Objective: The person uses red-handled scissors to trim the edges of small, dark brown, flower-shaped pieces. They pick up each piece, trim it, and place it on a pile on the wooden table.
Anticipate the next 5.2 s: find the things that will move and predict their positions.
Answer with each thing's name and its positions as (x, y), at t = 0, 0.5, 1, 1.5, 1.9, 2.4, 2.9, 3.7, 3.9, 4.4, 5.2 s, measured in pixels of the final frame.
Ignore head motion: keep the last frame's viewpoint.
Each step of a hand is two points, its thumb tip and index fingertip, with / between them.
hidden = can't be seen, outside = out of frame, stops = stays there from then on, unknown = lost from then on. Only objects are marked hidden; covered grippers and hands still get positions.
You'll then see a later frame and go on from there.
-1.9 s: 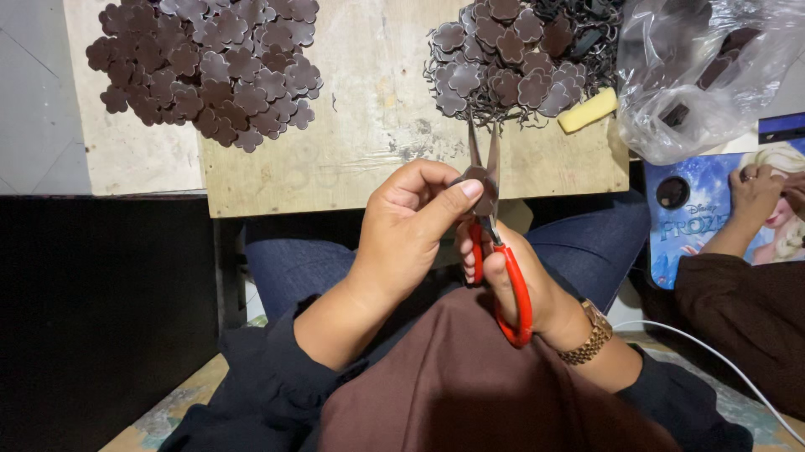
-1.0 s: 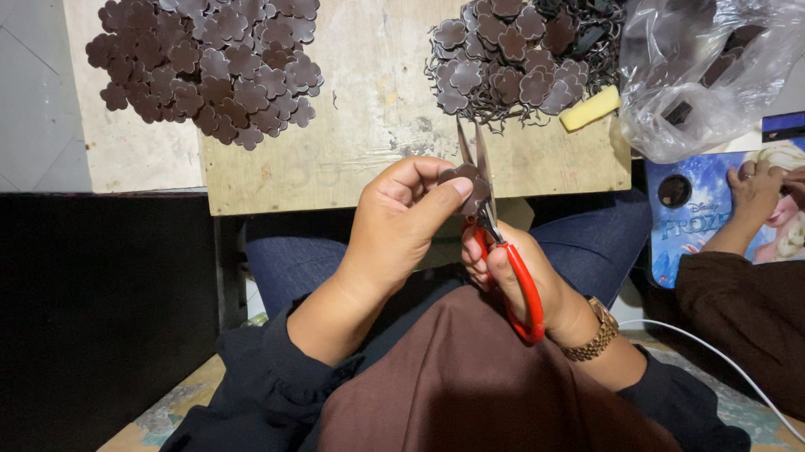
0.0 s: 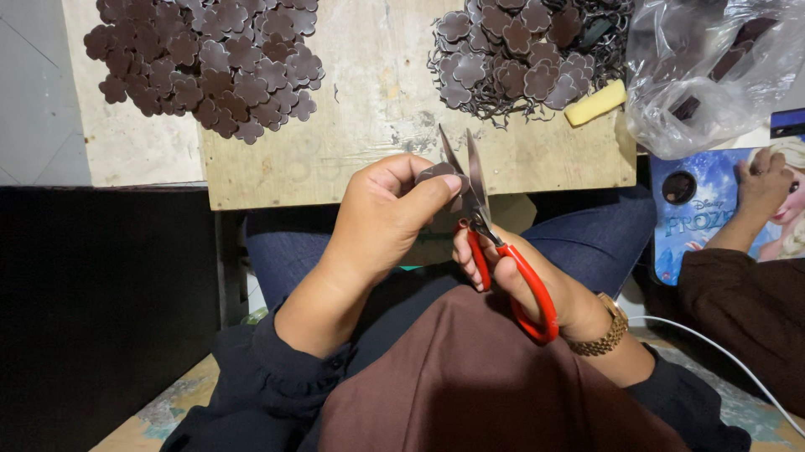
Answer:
left hand: (450, 182)/(448, 191) (450, 182)/(448, 193) (442, 172)/(454, 164) (446, 183)/(429, 156) (445, 183)/(428, 154) (441, 180)/(438, 162) (443, 182)/(429, 161) (441, 182)/(420, 157) (443, 182)/(421, 158) (445, 187)/(422, 161) (447, 193)/(428, 173)
right hand: (509, 266)/(462, 260) (501, 251)/(471, 264) (499, 248)/(473, 253) (501, 271)/(459, 258) (496, 261)/(468, 263) (497, 262)/(469, 261) (495, 263)/(477, 267) (496, 269)/(470, 265) (494, 266)/(471, 264) (496, 272)/(470, 266) (493, 280)/(456, 260)

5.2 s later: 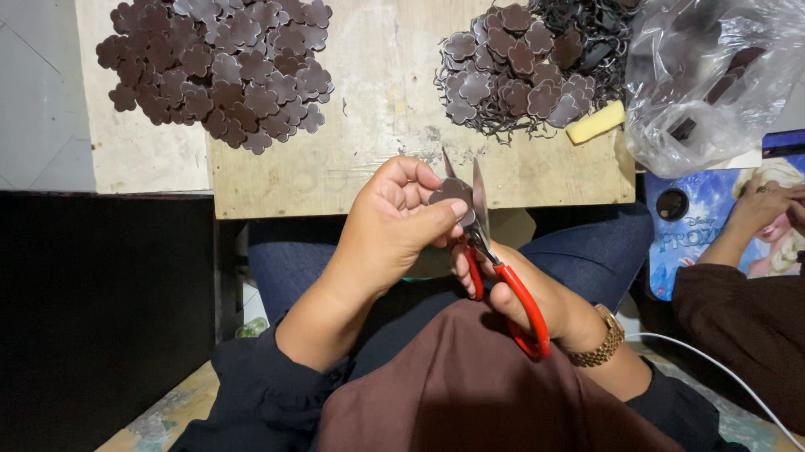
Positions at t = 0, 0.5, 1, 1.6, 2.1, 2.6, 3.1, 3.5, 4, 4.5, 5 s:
left hand: (453, 206)/(434, 186) (452, 204)/(438, 189) (450, 202)/(435, 184) (449, 205)/(435, 190) (450, 203)/(437, 189) (449, 202)/(434, 187) (453, 201)/(437, 185) (458, 208)/(449, 197) (458, 205)/(455, 200) stops
right hand: (498, 293)/(460, 272) (511, 294)/(449, 262) (495, 297)/(450, 263) (508, 299)/(454, 274) (504, 292)/(460, 271) (504, 286)/(470, 278) (506, 287)/(468, 272) (508, 293)/(455, 252) (505, 287)/(453, 246) (500, 274)/(457, 265) (501, 268)/(459, 264)

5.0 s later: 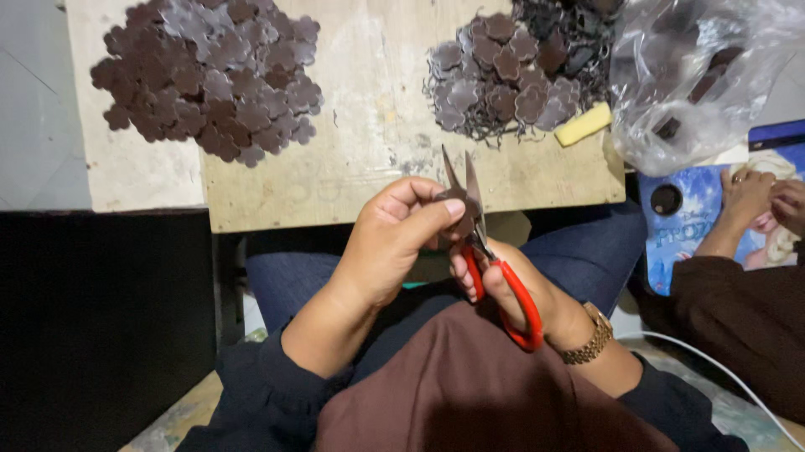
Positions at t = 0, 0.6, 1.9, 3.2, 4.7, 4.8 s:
red-handled scissors: (478, 244) (478, 236) (474, 232) (469, 223) (483, 209) (480, 181)
dark brown flower-shaped piece: (455, 210) (456, 203) (432, 191) (421, 188) hidden hidden
left hand: (453, 204)/(453, 203) (452, 202)/(447, 200) (435, 193)/(437, 193) (424, 191)/(426, 190) (426, 117)/(418, 110) (428, 116)/(421, 105)
right hand: (495, 271)/(455, 268) (487, 261)/(465, 271) (481, 264)/(457, 266) (473, 249)/(466, 266) (456, 222)/(470, 216) (458, 206)/(474, 192)

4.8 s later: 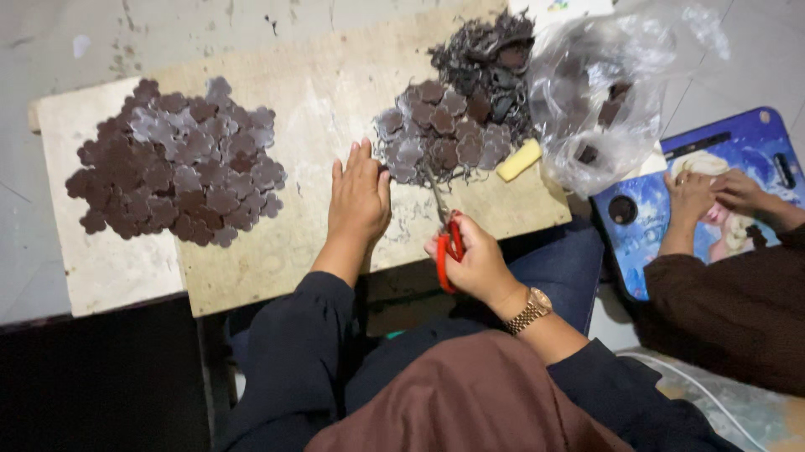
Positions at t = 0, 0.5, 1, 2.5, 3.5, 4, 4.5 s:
red-handled scissors: (445, 221) (442, 159) (453, 170) (484, 162) (467, 160) (461, 160) (456, 162)
left hand: (388, 171)/(380, 162) (400, 149)/(391, 138) (414, 191)/(412, 187) (356, 159)/(343, 157) (362, 157)/(347, 153) stops
right hand: (430, 247)/(443, 232) (438, 175)/(451, 158) (440, 173)/(454, 153) (456, 155)/(460, 159) (440, 154)/(454, 155) (437, 157)/(454, 156) (434, 160)/(454, 155)

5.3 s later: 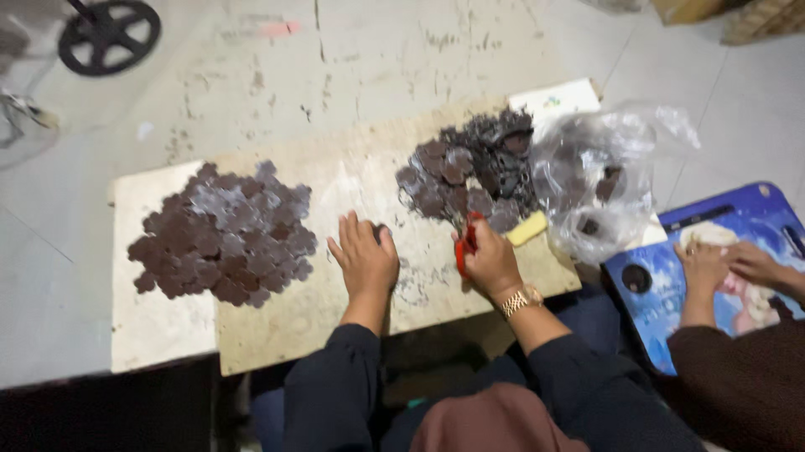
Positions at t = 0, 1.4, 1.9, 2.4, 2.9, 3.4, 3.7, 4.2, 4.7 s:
red-handled scissors: (464, 229) (453, 254) (483, 248) (507, 244) (515, 240) (499, 258) (502, 251) (495, 240) (499, 240)
dark brown flower-shaped piece: (381, 234) (386, 231) (386, 231) (386, 230) (386, 231) (385, 232) (385, 231) (392, 212) hidden
left hand: (387, 224)/(372, 219) (392, 222)/(377, 220) (391, 225)/(378, 222) (391, 223)/(376, 218) (391, 224)/(377, 220) (391, 225)/(377, 221) (391, 224)/(377, 222) (393, 195)/(385, 198) (454, 185)/(446, 186)
right hand: (448, 230)/(466, 224) (422, 256)/(440, 251) (454, 239)/(473, 245) (480, 239)/(493, 247) (489, 236)/(501, 246) (471, 259)/(483, 267) (473, 250)/(484, 257) (474, 227)/(483, 224) (478, 225)/(486, 226)

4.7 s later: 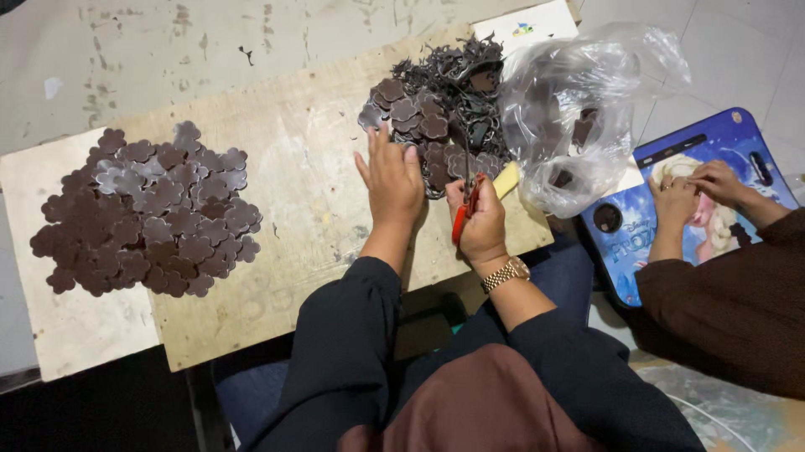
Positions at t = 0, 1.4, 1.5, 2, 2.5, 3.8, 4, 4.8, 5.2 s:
red-handled scissors: (468, 196) (488, 212) (489, 205) (479, 204) (463, 207) (449, 288) (450, 287) (446, 290) (445, 293)
dark brown flower-shaped piece: hidden (401, 192) (399, 192) (401, 202) (364, 198) (416, 248) stops
left hand: (415, 137)/(407, 138) (407, 183)/(400, 183) (407, 183)/(401, 183) (396, 192)/(399, 192) (349, 191)/(362, 169) (414, 256)/(408, 243) stops
right hand: (444, 181)/(453, 181) (461, 195)/(473, 200) (463, 192)/(474, 197) (448, 196)/(459, 190) (437, 202)/(458, 195) (466, 328)/(424, 302) (467, 329)/(425, 304) (463, 320)/(442, 327) (463, 331)/(431, 329)

